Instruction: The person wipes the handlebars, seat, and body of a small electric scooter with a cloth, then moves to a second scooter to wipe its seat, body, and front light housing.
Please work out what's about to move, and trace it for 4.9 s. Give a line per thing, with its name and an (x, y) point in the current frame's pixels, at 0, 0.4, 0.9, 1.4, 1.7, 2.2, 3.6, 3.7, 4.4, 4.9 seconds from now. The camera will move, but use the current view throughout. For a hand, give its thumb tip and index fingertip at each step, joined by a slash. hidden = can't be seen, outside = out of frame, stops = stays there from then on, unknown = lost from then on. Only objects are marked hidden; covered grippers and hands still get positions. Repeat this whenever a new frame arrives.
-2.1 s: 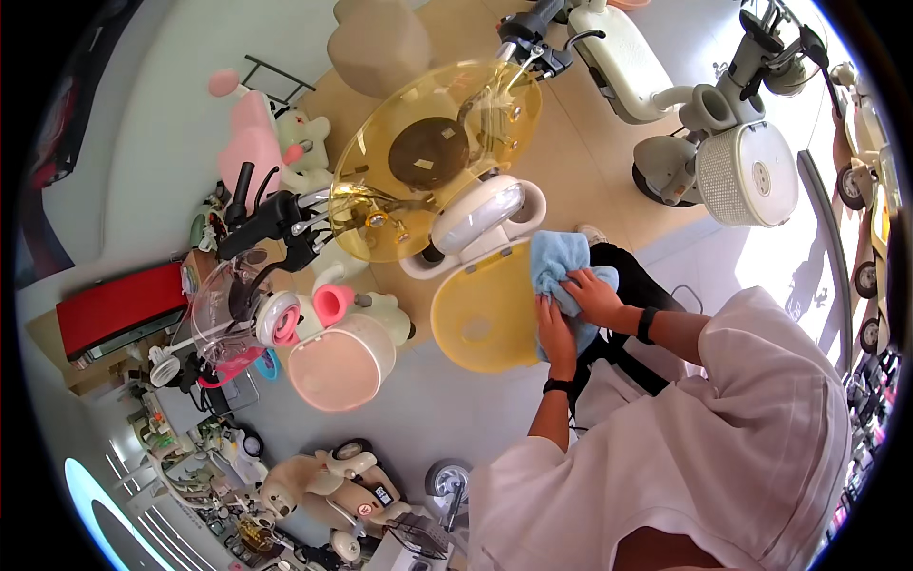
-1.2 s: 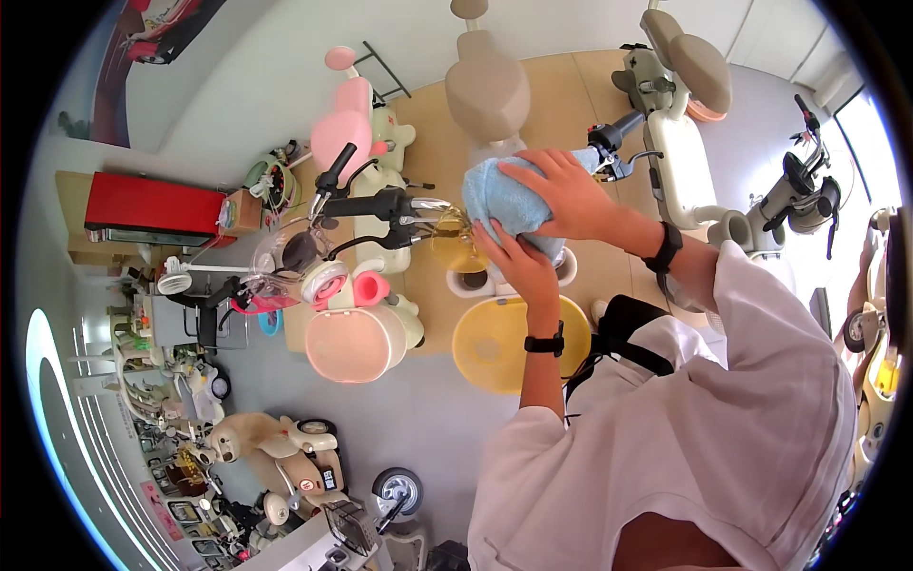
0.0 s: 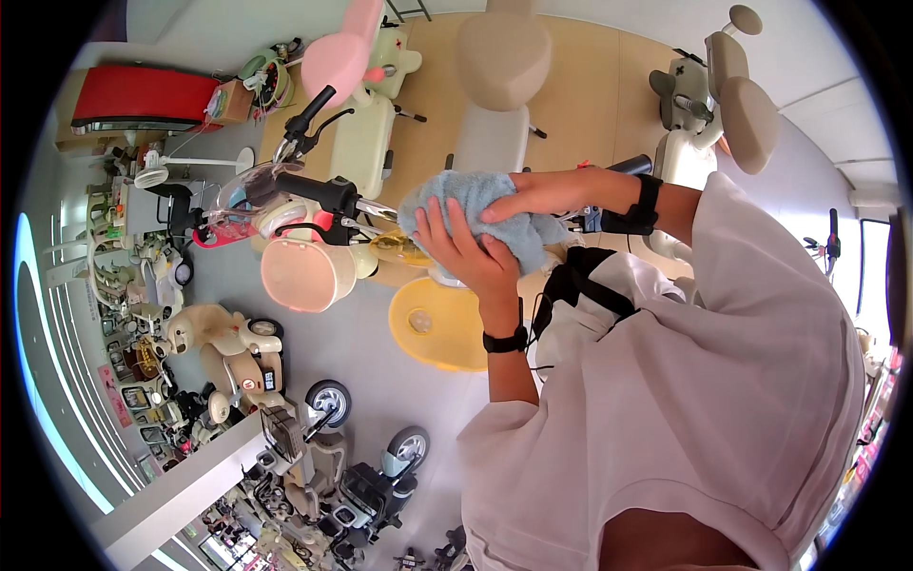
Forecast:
light blue cloth: (478, 214) (505, 224) (490, 219) (520, 232) (479, 228) (504, 230) (489, 228) (483, 229) (443, 229) (459, 232)
left hand: (484, 226)/(454, 194) (522, 236)/(498, 203) (506, 235)/(484, 200) (558, 263)/(528, 237) (511, 256)/(456, 242) (548, 250)/(497, 238) (525, 252)/(473, 260) (501, 239)/(448, 239) (437, 244)/(391, 242) (485, 252)/(435, 255)
right hand: (484, 216)/(468, 212) (527, 227)/(511, 219) (513, 225)/(493, 225) (567, 249)/(532, 242) (523, 251)/(480, 244) (548, 240)/(508, 239) (524, 238)/(491, 247) (508, 238)/(486, 251) (430, 231)/(420, 242) (493, 239)/(463, 245)

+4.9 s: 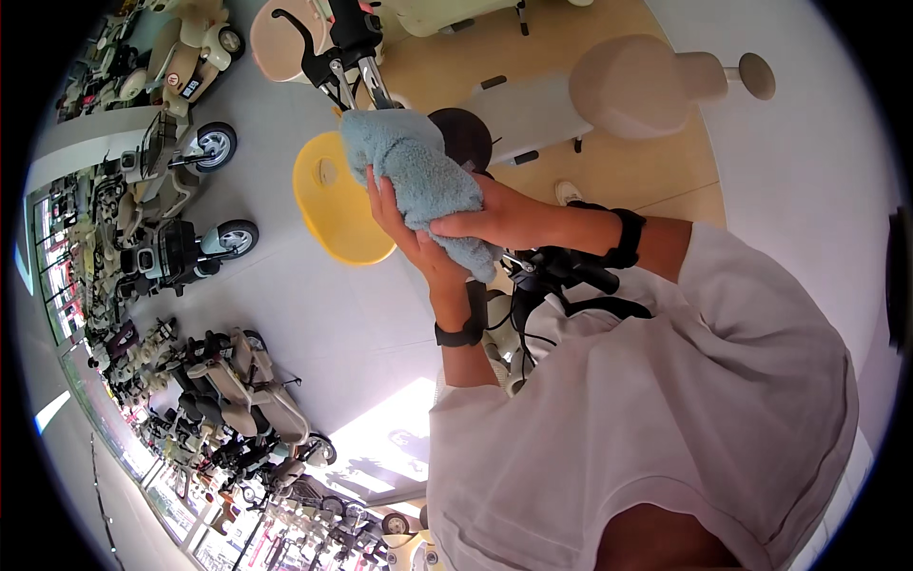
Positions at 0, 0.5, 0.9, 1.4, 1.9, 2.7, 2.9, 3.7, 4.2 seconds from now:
light blue cloth: (421, 181) (425, 201) (446, 219) (475, 227) (574, 240) (658, 65) (641, 72) (601, 86) (657, 80)
left hand: (417, 225)/(382, 173) (447, 260)/(390, 228) (470, 273)/(417, 238) (500, 281)/(451, 245) (589, 270)/(539, 252) (649, 103)/(652, 78) (657, 110)/(639, 86) (568, 100)/(559, 97) (675, 98)/(659, 70)
right hand: (435, 226)/(413, 188) (467, 264)/(431, 213) (486, 272)/(450, 228) (514, 277)/(480, 236) (602, 265)/(567, 252) (671, 108)/(673, 68) (662, 100)/(661, 58) (587, 102)/(572, 71) (686, 101)/(686, 76)

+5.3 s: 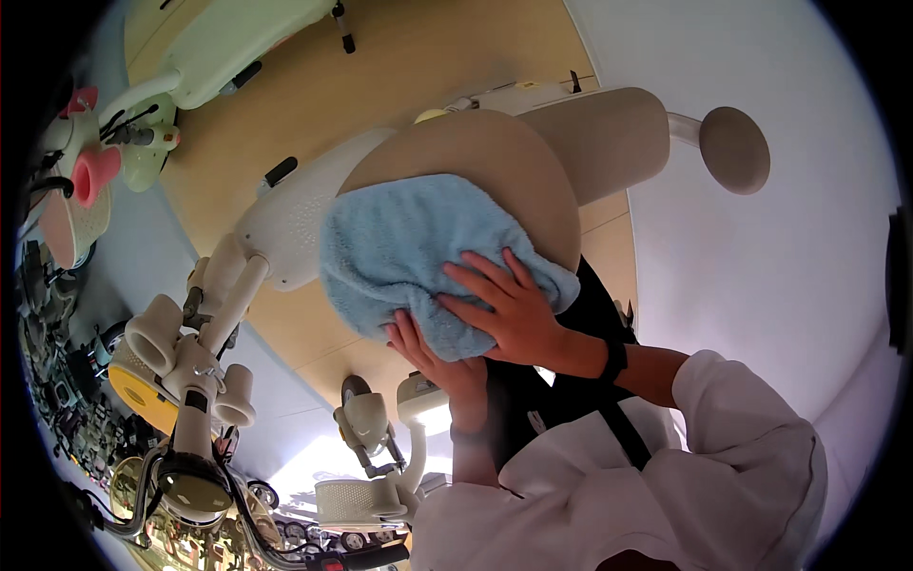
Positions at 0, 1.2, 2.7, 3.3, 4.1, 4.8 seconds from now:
light blue cloth: (428, 257) (515, 180) (604, 163) (742, 159) (744, 159) (747, 146)
left hand: (472, 322)/(418, 306) (532, 226)/(494, 218) (607, 223)/(590, 202) (761, 197)/(753, 160) (777, 184)/(772, 142) (762, 161)/(761, 112)
right hand: (470, 334)/(451, 296) (529, 219)/(512, 189) (628, 240)/(633, 197) (764, 203)/(755, 166) (741, 206)/(739, 174) (749, 179)/(745, 150)

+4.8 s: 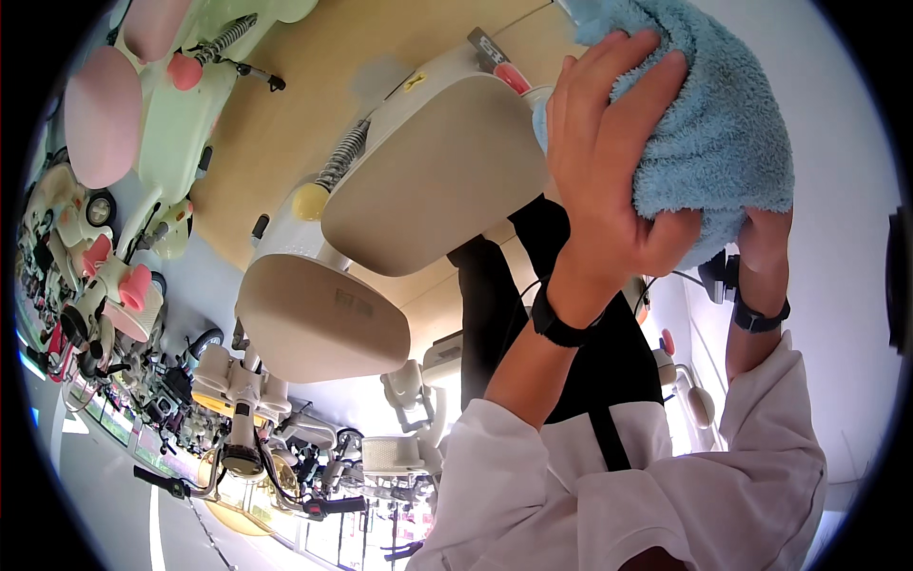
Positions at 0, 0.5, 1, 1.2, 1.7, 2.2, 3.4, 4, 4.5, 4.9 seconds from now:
light blue cloth: (692, 128) (656, 255) (299, 322) (291, 319) (360, 309) (302, 331) (298, 337) (333, 326) (346, 321) (472, 352)
left hand: (689, 195)/(677, 63) (621, 347)/(606, 291) (343, 388)/(309, 366) (325, 365)/(297, 348) (402, 358)/(375, 339) (320, 356)/(309, 348) (315, 360)/(282, 353) (359, 335)/(319, 319) (352, 353)/(322, 341) (472, 354)/(463, 333)
right hand: (717, 184)/(728, 110) (607, 325)/(679, 258) (357, 352)/(298, 325) (334, 347)/(278, 331) (416, 354)/(373, 334) (333, 351)/(288, 335) (325, 359)/(280, 349) (351, 342)/(324, 312) (364, 351)/(323, 335) (497, 363)/(478, 326)

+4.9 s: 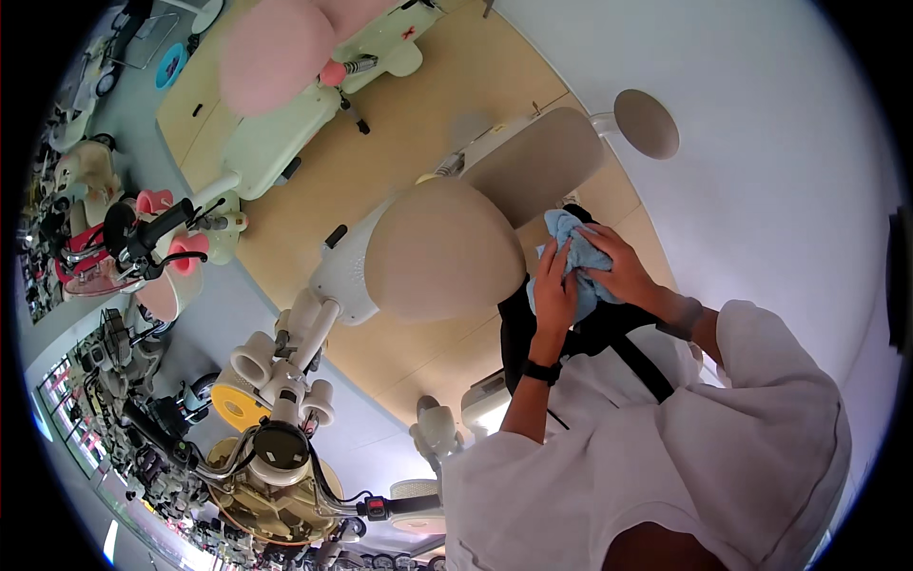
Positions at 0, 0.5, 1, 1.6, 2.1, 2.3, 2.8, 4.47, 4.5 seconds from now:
light blue cloth: (573, 260) (643, 129) (631, 119) (651, 201) (431, 458) (427, 497) (311, 530) (254, 506) (254, 506)
left hand: (570, 269)/(569, 239) (651, 141)/(641, 111) (613, 101)/(597, 91) (648, 197)/(620, 165) (443, 461)/(401, 473) (441, 497)/(406, 513) (336, 526)/(310, 537) (270, 509)/(237, 499) (270, 510)/(237, 499)
right hand: (590, 269)/(579, 229) (660, 146)/(656, 112) (625, 98)/(612, 86) (657, 182)/(639, 156) (447, 455)/(402, 435) (439, 494)/(398, 486) (339, 529)/(294, 532) (273, 519)/(240, 498) (274, 519)/(240, 499)

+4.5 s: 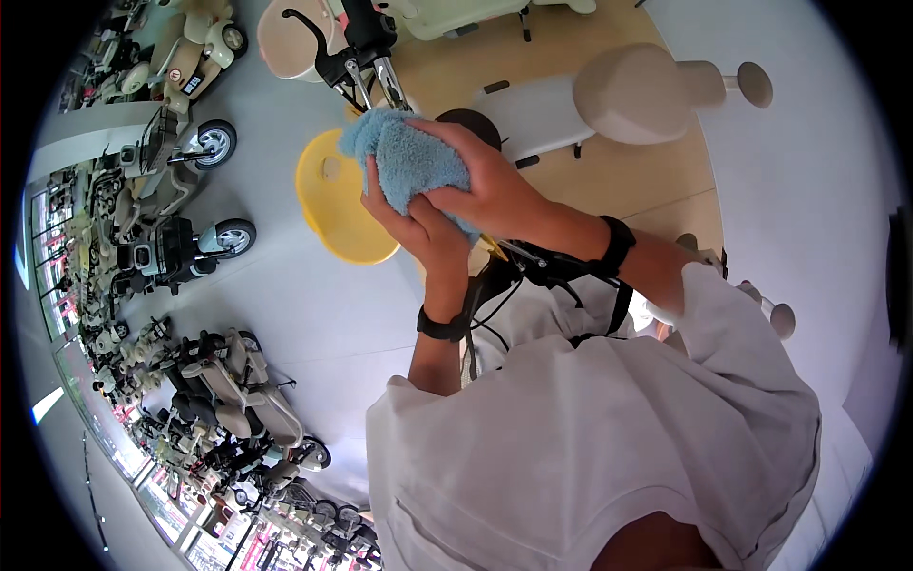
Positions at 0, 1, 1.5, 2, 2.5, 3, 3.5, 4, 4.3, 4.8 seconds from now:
light blue cloth: (408, 161) (433, 150) (458, 171) (502, 192) (479, 199) (432, 131) (440, 188) (400, 213) (379, 197) (380, 223)
left hand: (415, 194)/(373, 152) (438, 185)/(416, 133) (459, 200)/(445, 150) (500, 213)/(515, 188) (483, 222)/(493, 201) (423, 157)/(425, 115) (391, 195)/(389, 170) (357, 240)/(363, 211) (347, 218)/(355, 197) (350, 233)/(360, 211)
right hand: (434, 191)/(413, 122) (456, 193)/(461, 115) (477, 219)/(487, 140) (519, 249)/(530, 172) (482, 256)/(523, 193) (428, 195)/(467, 127) (415, 219)/(399, 191) (388, 251)/(376, 214) (375, 227)/(368, 196) (356, 241)/(371, 220)

